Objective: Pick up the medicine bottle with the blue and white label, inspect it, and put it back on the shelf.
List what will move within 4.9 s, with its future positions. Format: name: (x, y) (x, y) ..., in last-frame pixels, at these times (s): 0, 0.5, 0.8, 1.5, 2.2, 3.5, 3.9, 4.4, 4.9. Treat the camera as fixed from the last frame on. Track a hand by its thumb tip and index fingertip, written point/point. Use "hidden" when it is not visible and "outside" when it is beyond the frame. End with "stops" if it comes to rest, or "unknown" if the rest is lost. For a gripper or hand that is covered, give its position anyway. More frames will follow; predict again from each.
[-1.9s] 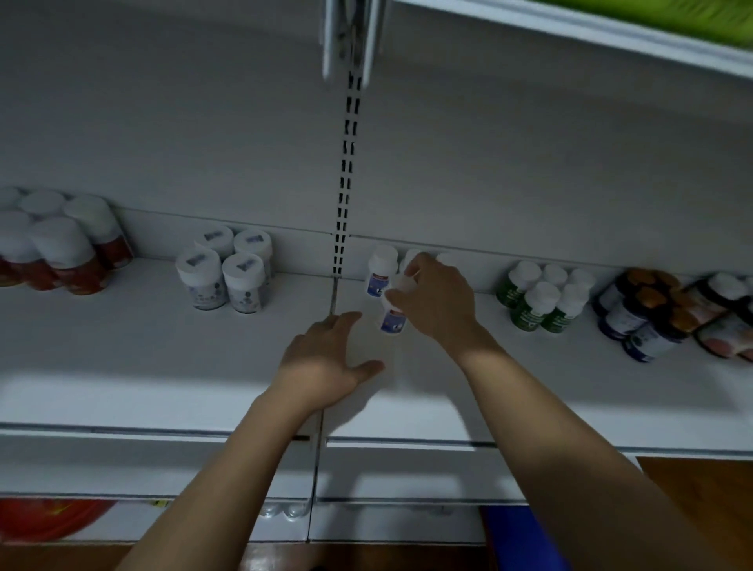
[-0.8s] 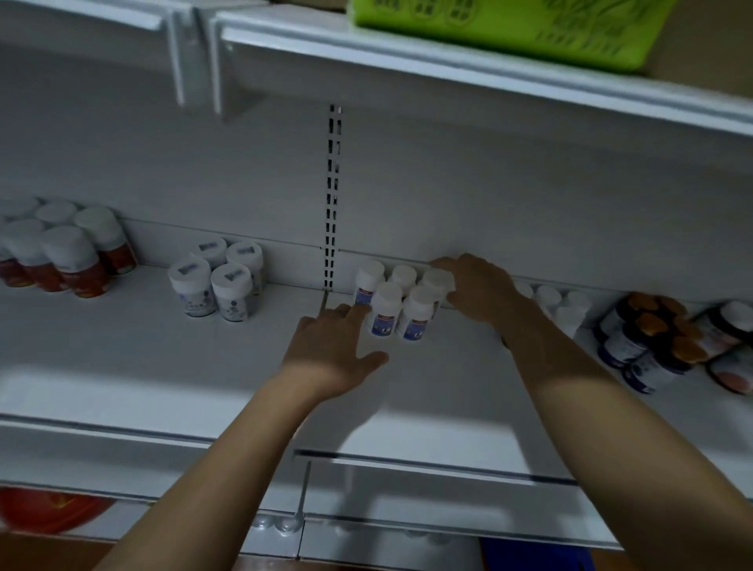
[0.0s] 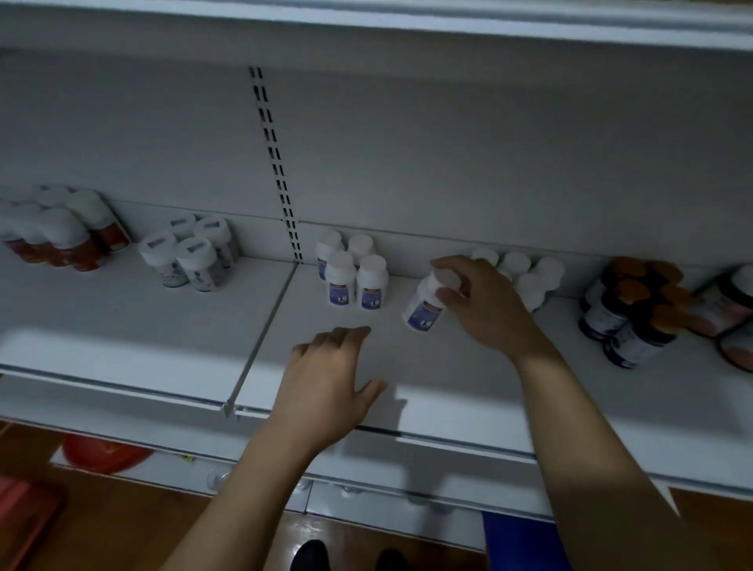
white medicine bottle with blue label: (429, 301) (459, 401) (454, 410) (435, 432) (395, 392) (461, 397) (453, 395) (425, 384) (441, 380)
left hand: (388, 371)/(370, 314) (469, 452)/(447, 321) (482, 473)/(439, 333) (486, 495)/(416, 341) (427, 456)/(379, 327) (481, 445)/(429, 318) (483, 447)/(439, 327) (456, 439)/(398, 323) (463, 429)/(412, 319)
right hand: (441, 289)/(431, 265) (464, 349)/(458, 330) (466, 398)/(439, 360) (459, 434)/(387, 392) (408, 413)/(372, 365) (459, 422)/(422, 366) (455, 370)/(421, 368) (443, 383)/(397, 377) (453, 385)/(405, 357)

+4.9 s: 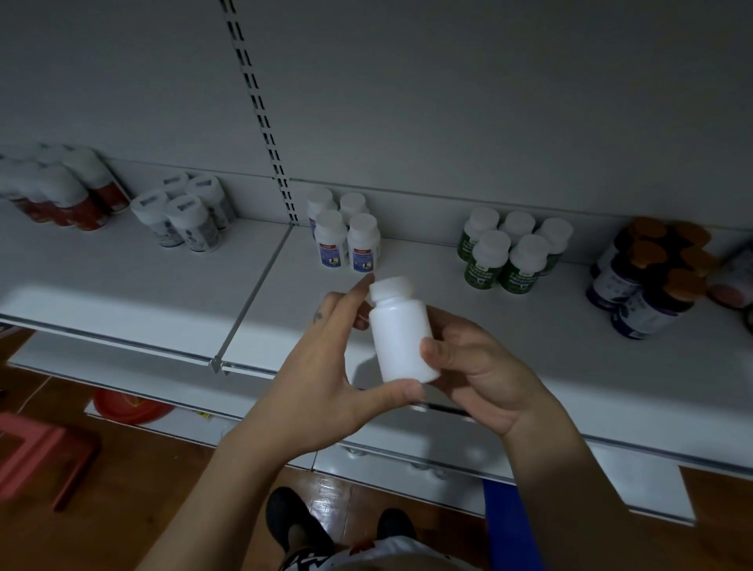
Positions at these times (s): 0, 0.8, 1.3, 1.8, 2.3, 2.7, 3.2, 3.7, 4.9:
white medicine bottle with blue label: (401, 333) (398, 345) (389, 335) (383, 332) (381, 335) (380, 316) (417, 238) (391, 227) (387, 223)
white medicine bottle with blue label: (353, 207) (353, 207) (353, 207) (353, 207) (353, 207) (353, 207) (353, 207) (353, 207) (326, 164)
left hand: (424, 386)/(384, 274) (401, 377)/(394, 305) (382, 348)/(378, 301) (405, 378)/(375, 309) (398, 373)/(372, 312) (390, 349)/(368, 286) (355, 303)/(334, 256) (310, 280)/(298, 240) (283, 265)/(280, 222)
right hand: (412, 339)/(377, 314) (412, 384)/(404, 322) (415, 330)/(405, 328) (412, 324)/(400, 324) (400, 313)/(401, 302) (376, 271)/(389, 280) (406, 214)/(426, 209) (374, 210)/(394, 213) (335, 130)/(347, 128)

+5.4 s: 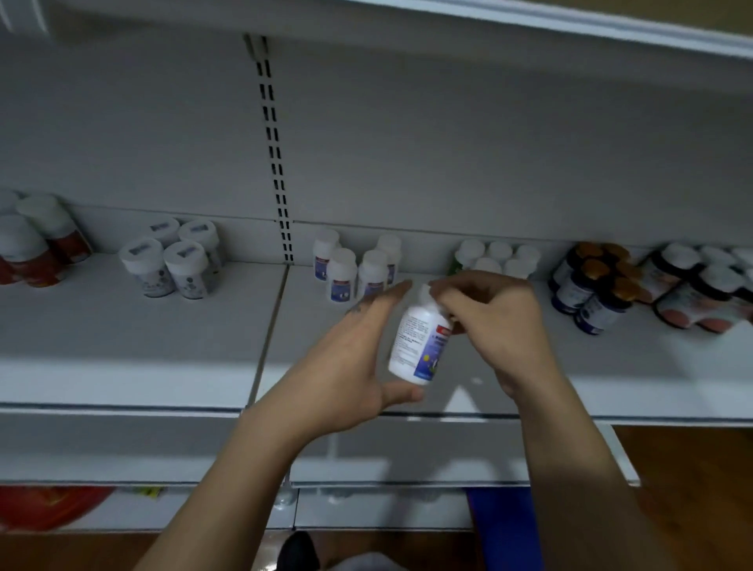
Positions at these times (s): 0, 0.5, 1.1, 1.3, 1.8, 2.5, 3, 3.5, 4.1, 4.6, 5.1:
white medicine bottle with blue label: (421, 337) (502, 451) (506, 456) (492, 458) (499, 465) (496, 448) (491, 434) (488, 428) (487, 439) (479, 439) (487, 454)
left hand: (429, 391)/(411, 275) (543, 543)/(514, 376) (559, 545)/(504, 383) (543, 545)/(488, 382) (545, 549)/(492, 385) (519, 513)/(507, 385) (536, 491)/(491, 396) (510, 473)/(480, 384) (507, 485)/(483, 392) (494, 483)/(465, 392) (529, 513)/(487, 422)
right hand: (434, 292)/(430, 298) (507, 386)/(502, 382) (541, 493)/(491, 419) (536, 507)/(471, 414) (530, 524)/(473, 432) (515, 468)/(478, 424) (510, 454)/(481, 401) (497, 451)/(487, 402) (500, 462)/(487, 411) (509, 438)/(487, 412) (507, 482)/(478, 427)

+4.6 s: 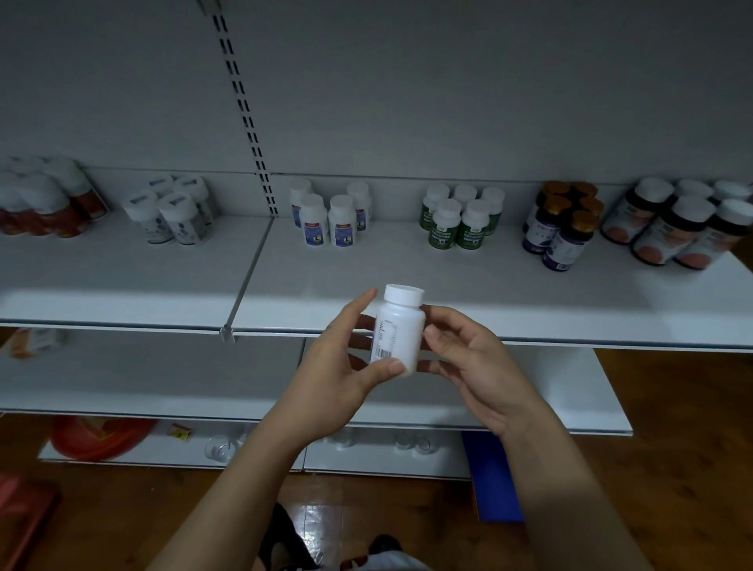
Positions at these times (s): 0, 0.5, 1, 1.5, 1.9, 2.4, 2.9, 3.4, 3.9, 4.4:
white medicine bottle with blue label: (398, 331) (398, 339) (393, 336) (394, 328) (395, 323) (365, 312) (309, 246) (318, 169) (318, 185) hidden
left hand: (402, 361)/(380, 287) (424, 380)/(401, 314) (413, 368)/(405, 311) (397, 358)/(382, 309) (403, 348)/(379, 298) (373, 344)/(354, 295) (317, 273)/(304, 228) (276, 226)/(270, 205) (271, 233)/(268, 211) (252, 238)/(250, 215)
right hand: (422, 329)/(409, 312) (401, 350)/(395, 320) (406, 337)/(399, 320) (415, 335)/(408, 319) (414, 328)/(406, 315) (387, 310)/(379, 307) (310, 218)/(323, 211) (317, 152)/(335, 143) (314, 184)/(328, 181) (288, 184)/(304, 178)

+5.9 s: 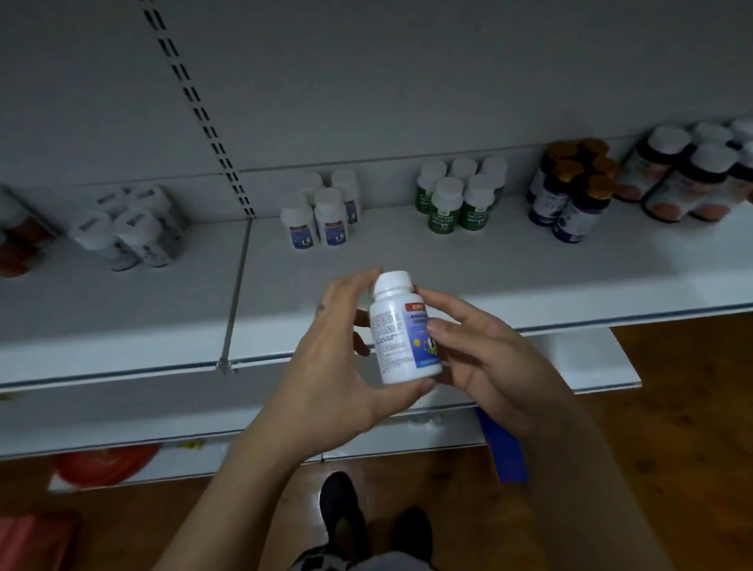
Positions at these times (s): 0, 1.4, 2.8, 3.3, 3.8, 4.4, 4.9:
white medicine bottle with blue label: (402, 328) (318, 326) (309, 304) (307, 304) (293, 305) (280, 308) (296, 308)
left hand: (438, 390)/(396, 274) (336, 361)/(302, 269) (322, 339)/(281, 250) (311, 339)/(273, 253) (293, 340)/(283, 267) (276, 336)/(280, 281) (278, 327)/(284, 284)
right hand: (419, 327)/(402, 294) (325, 343)/(326, 290) (301, 320)/(318, 278) (324, 301)/(319, 281) (289, 308)/(292, 288) (279, 320)/(289, 289) (298, 321)/(301, 300)

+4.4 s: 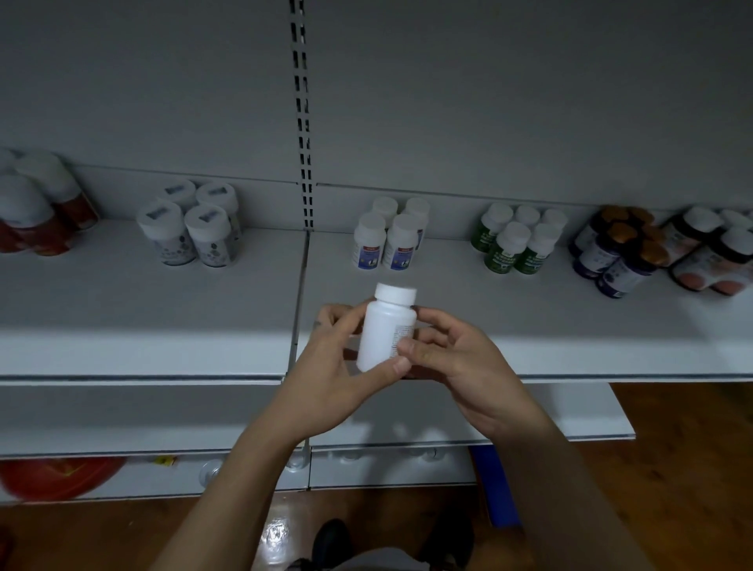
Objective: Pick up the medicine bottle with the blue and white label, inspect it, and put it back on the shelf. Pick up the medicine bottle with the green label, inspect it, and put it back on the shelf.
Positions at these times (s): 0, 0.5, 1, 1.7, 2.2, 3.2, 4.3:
white medicine bottle with blue label: (387, 330) (397, 332) (391, 335) (349, 287) (341, 208) (351, 215) (351, 215)
left hand: (405, 360)/(390, 302) (393, 350)/(387, 305) (390, 364)/(387, 316) (355, 310)/(350, 257) (324, 267)/(297, 222) (432, 283)/(414, 243) (562, 308)/(530, 272)
right hand: (399, 343)/(394, 312) (408, 346)/(403, 324) (413, 339)/(406, 324) (347, 263)/(359, 248) (341, 192)/(351, 178) (471, 231)/(483, 214) (553, 245)/(561, 236)

